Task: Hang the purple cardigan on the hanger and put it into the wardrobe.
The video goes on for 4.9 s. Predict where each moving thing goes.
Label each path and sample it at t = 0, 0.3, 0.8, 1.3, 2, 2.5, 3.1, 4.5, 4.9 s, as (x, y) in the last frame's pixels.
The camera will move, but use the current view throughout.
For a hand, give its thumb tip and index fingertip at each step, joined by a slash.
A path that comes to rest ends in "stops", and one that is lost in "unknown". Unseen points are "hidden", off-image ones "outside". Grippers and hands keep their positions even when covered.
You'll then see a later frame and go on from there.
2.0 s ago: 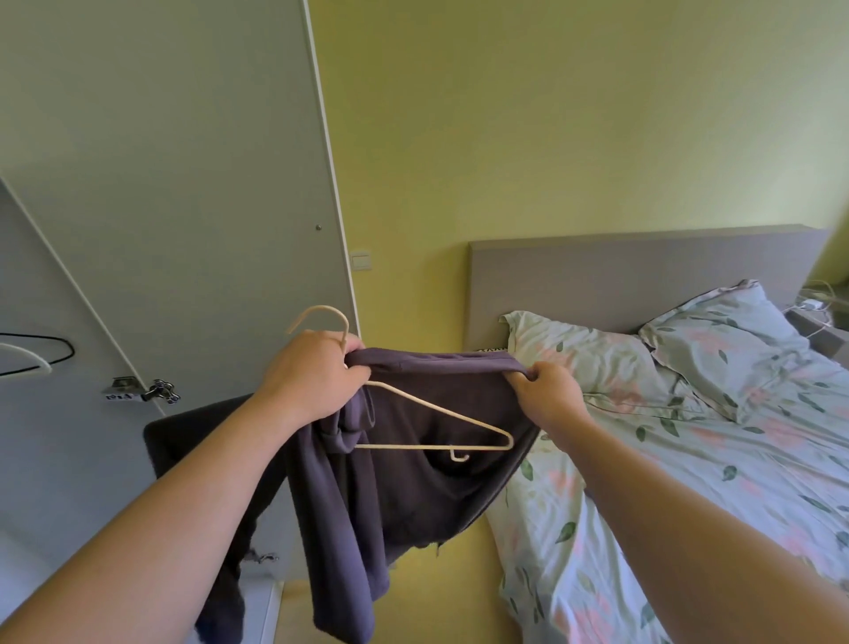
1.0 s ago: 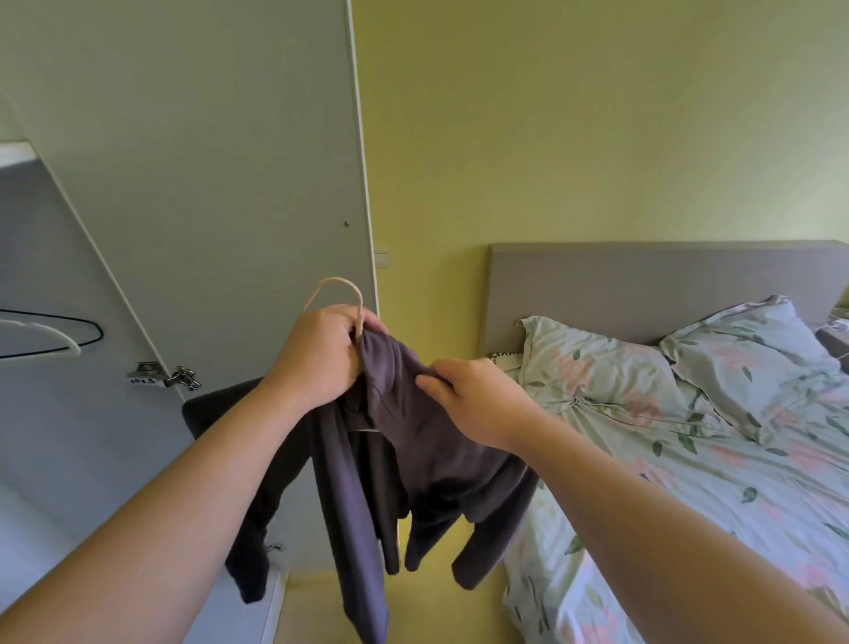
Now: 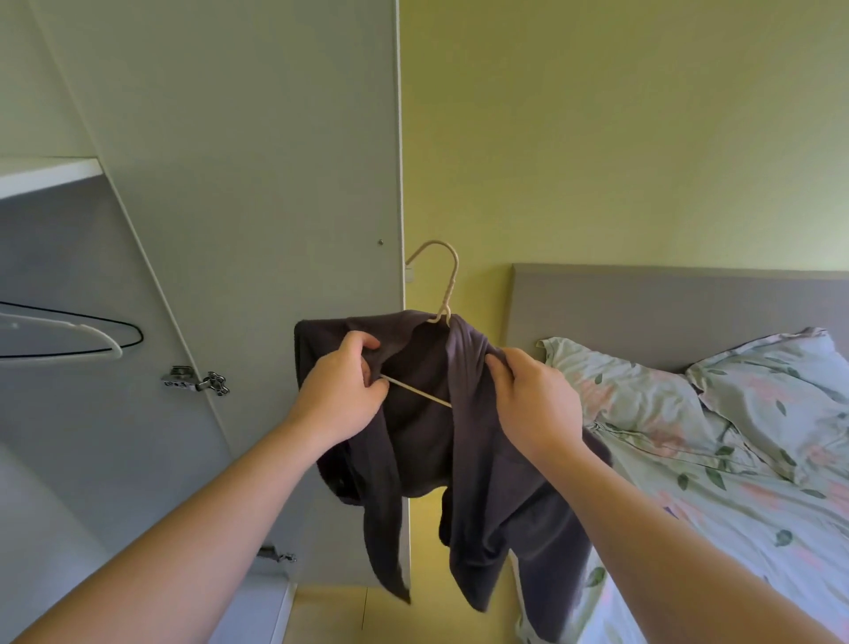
purple cardigan: (431, 438) (427, 444) (423, 470) (423, 477) (419, 483) (407, 481) (280, 499) (15, 419) (2, 428)
thin peach hanger: (427, 369) (428, 368) (421, 387) (439, 395) (432, 406) (406, 398) (257, 430) outside outside
left hand: (381, 377)/(375, 342) (408, 354)/(376, 315) (389, 348)/(383, 343) (420, 357)/(404, 365) (408, 356)/(382, 374) (373, 338)/(348, 367) (211, 385)/(206, 401) outside outside
right hand: (494, 353)/(496, 370) (493, 356)/(502, 377) (486, 363)/(488, 375) (466, 366)/(487, 338) (472, 375)/(469, 377) (472, 369)/(489, 403) (289, 393)/(306, 410) outside outside

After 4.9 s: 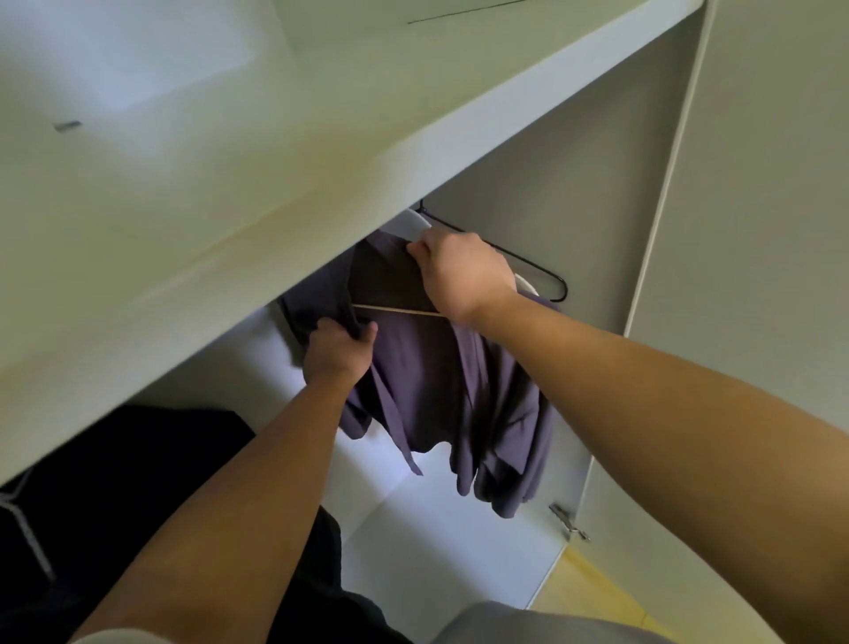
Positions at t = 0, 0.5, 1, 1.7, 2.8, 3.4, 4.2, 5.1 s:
purple cardigan: (424, 365) (431, 363) (403, 353) (393, 353) (424, 362) (429, 379) (423, 382) (414, 397)
left hand: (371, 323)/(336, 335) (376, 346)/(361, 363) (370, 367)/(355, 383) (385, 439)/(384, 452) (380, 399)/(376, 393) (433, 410)/(418, 413) (431, 439)/(421, 436) (390, 447)/(391, 440)
right hand: (414, 240)/(426, 250) (420, 253)/(432, 266) (475, 306)/(472, 294) (479, 465)/(475, 444) (488, 394)/(496, 386) (492, 406)/(495, 414) (475, 446)/(475, 434) (464, 452)/(463, 450)

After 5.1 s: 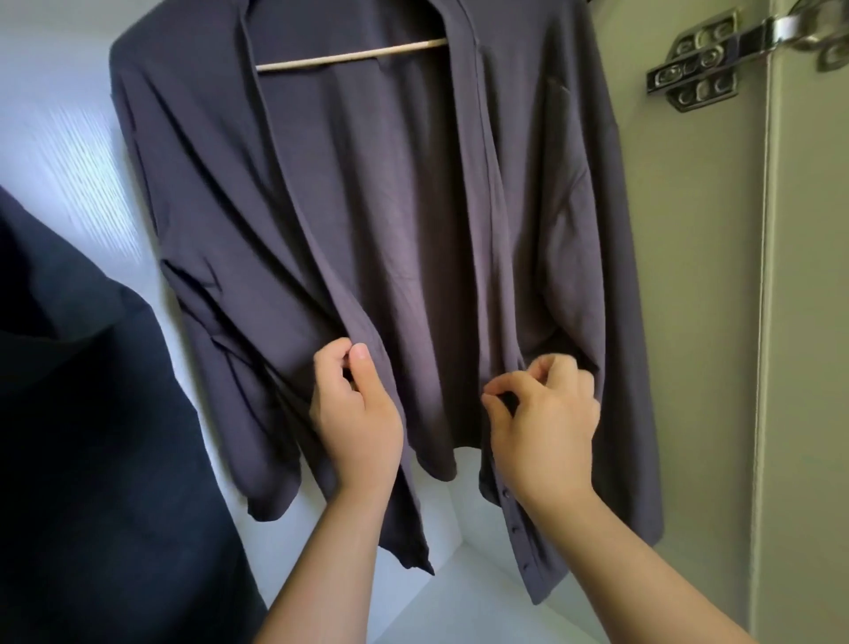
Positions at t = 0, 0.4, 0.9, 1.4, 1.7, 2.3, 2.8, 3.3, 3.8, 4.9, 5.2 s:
left hand: (350, 350)/(354, 348) (376, 365)/(383, 366) (387, 371)/(392, 366) (389, 371)/(399, 361) (397, 378)/(401, 370) (396, 371)/(403, 370) (396, 371)/(407, 368) (398, 369)/(407, 366) (435, 394)/(424, 373) (398, 443)/(396, 431) (381, 433)/(391, 422)
right hand: (492, 397)/(492, 392) (448, 382)/(436, 388) (422, 369)/(412, 368) (416, 367)/(405, 369) (418, 370)/(406, 368) (406, 371)/(388, 374) (412, 357)/(415, 365) (422, 374)/(421, 377) (440, 428)/(419, 419) (463, 463)/(450, 446) (430, 443)/(441, 424)

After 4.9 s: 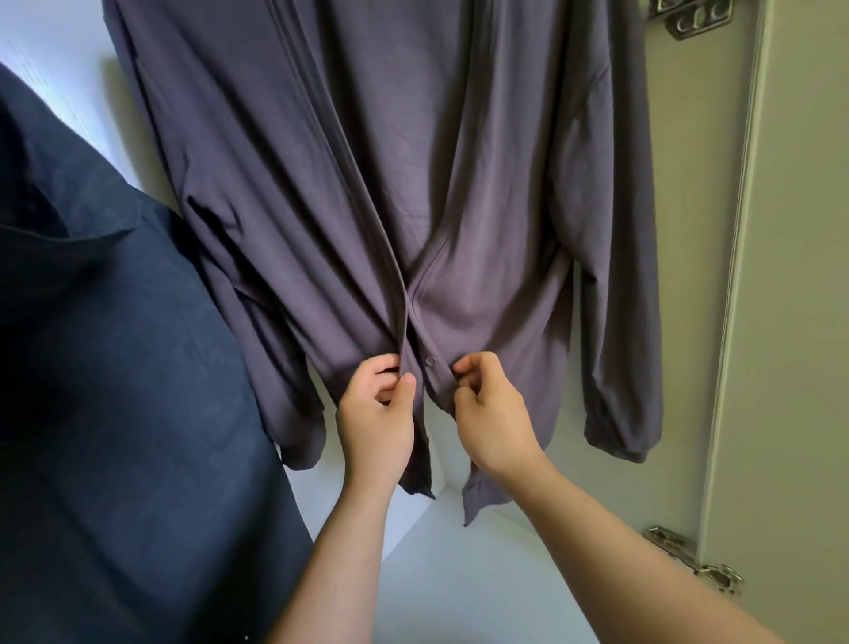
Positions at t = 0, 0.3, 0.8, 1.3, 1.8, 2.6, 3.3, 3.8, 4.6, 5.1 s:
left hand: (405, 375)/(404, 362) (388, 366)/(400, 353) (385, 351)/(392, 352) (376, 349)/(391, 351) (385, 362)/(396, 358) (401, 363)/(406, 356) (414, 375)/(422, 367) (424, 366)/(422, 362) (428, 407)/(430, 378) (418, 417)/(432, 413)
right hand: (468, 389)/(456, 374) (437, 372)/(447, 354) (418, 360)/(427, 340) (414, 351)/(424, 345) (418, 364)/(412, 351) (427, 357)/(416, 354) (427, 363)/(413, 363) (434, 357)/(427, 371) (446, 405)/(430, 385) (430, 417)/(427, 415)

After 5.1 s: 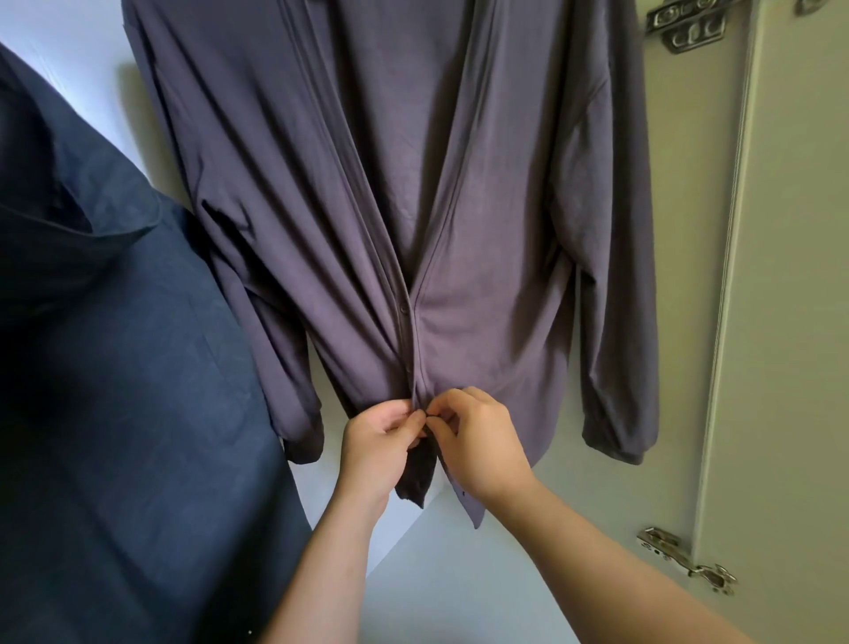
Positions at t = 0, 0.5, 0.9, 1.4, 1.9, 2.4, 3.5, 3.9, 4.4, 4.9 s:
left hand: (420, 415)/(433, 411) (412, 406)/(420, 422) (413, 414)/(423, 418) (420, 422)/(431, 425) (422, 418)/(430, 411) (419, 410)/(429, 415) (418, 404)/(428, 407) (414, 399)/(423, 408) (429, 441)/(433, 457) (428, 444)/(434, 444)
right hand: (431, 414)/(428, 413) (459, 404)/(451, 412) (435, 410)/(426, 410) (437, 415)/(428, 415) (423, 403)/(427, 421) (445, 414)/(448, 420) (457, 410)/(440, 402) (436, 462)/(437, 450) (442, 452)/(442, 444) (440, 443)/(439, 449)

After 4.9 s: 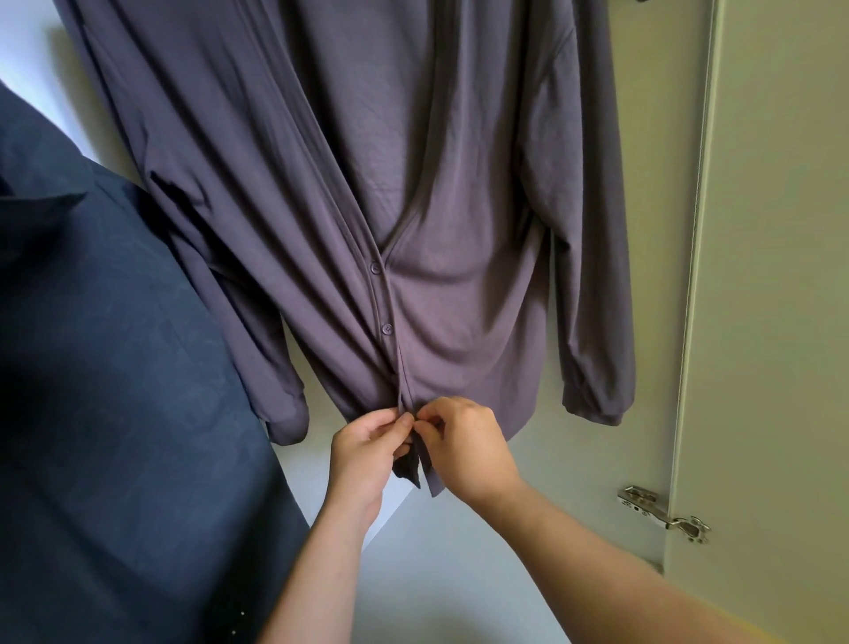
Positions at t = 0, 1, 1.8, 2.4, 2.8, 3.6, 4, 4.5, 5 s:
purple cardigan: (374, 170) (377, 172) (382, 181) (389, 203) (391, 212) stops
left hand: (409, 419)/(415, 419) (408, 425)/(417, 427) (421, 430)/(426, 427) (417, 429)/(425, 431) (415, 431)/(427, 436) (407, 431)/(418, 411) (421, 467)/(435, 432) (413, 444)/(417, 440) (416, 446)/(423, 448)
right hand: (421, 417)/(420, 423) (432, 414)/(426, 425) (425, 418)/(424, 440) (442, 423)/(449, 437) (443, 434)/(446, 434) (422, 466)/(429, 444) (430, 470)/(428, 459) (456, 452)/(463, 457) (454, 455)/(450, 455)

